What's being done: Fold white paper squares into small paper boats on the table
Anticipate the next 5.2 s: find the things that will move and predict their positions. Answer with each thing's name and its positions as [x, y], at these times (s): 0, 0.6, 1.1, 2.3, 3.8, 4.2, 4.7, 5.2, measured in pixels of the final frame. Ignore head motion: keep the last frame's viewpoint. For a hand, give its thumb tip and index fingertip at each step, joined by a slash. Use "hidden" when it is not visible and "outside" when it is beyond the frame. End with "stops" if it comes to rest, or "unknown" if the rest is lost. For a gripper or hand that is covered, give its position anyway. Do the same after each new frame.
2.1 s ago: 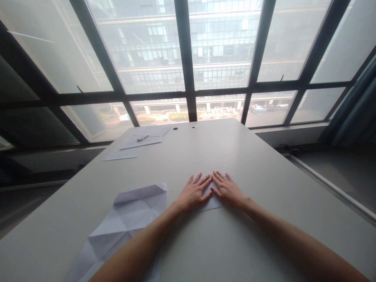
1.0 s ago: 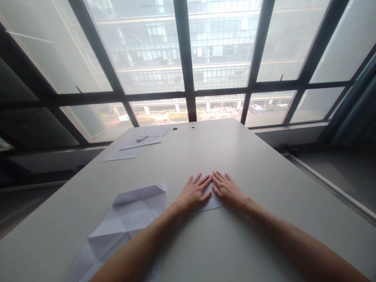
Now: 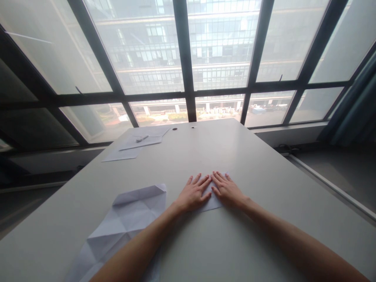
small folded white paper: hidden hidden [212, 191] [213, 190] [215, 189] [214, 189] [213, 188] [212, 183]

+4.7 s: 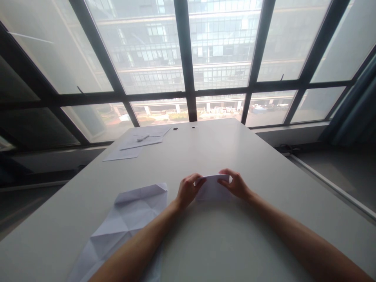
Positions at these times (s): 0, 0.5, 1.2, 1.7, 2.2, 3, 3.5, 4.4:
left hand: [205, 180]/[204, 182] [200, 176]/[201, 169] [213, 192]/[213, 178] unknown
right hand: [219, 180]/[219, 175] [221, 175]/[223, 165] [218, 183]/[212, 173] [214, 188]/[212, 174] stops

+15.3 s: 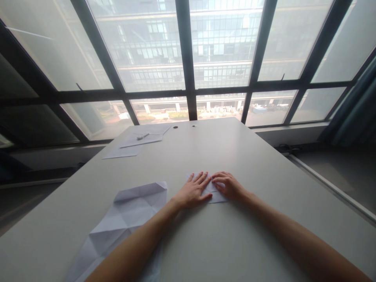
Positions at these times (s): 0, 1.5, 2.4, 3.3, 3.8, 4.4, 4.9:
right hand: [216, 185]/[211, 184] [222, 181]/[217, 174] [217, 188]/[212, 184] [217, 187]/[213, 183] stops

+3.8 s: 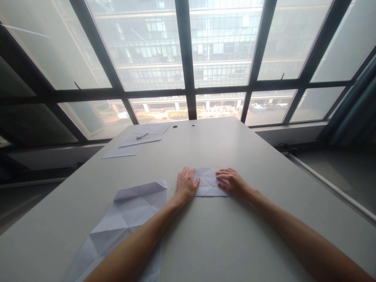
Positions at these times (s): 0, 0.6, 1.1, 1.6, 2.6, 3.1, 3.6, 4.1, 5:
left hand: [198, 178]/[196, 170] [198, 177]/[200, 162] [211, 189]/[216, 182] [210, 186]/[214, 183] [206, 185]/[210, 177] [206, 186]/[209, 177] [207, 185]/[209, 178] [207, 186]/[211, 179] [211, 191]/[211, 179]
right hand: [219, 184]/[215, 180] [219, 184]/[215, 180] [219, 183]/[215, 180] [217, 184]/[215, 181] [217, 184]/[212, 175] [217, 184]/[212, 175] [217, 184]/[213, 173] [216, 185]/[211, 180] [218, 180]/[220, 184]

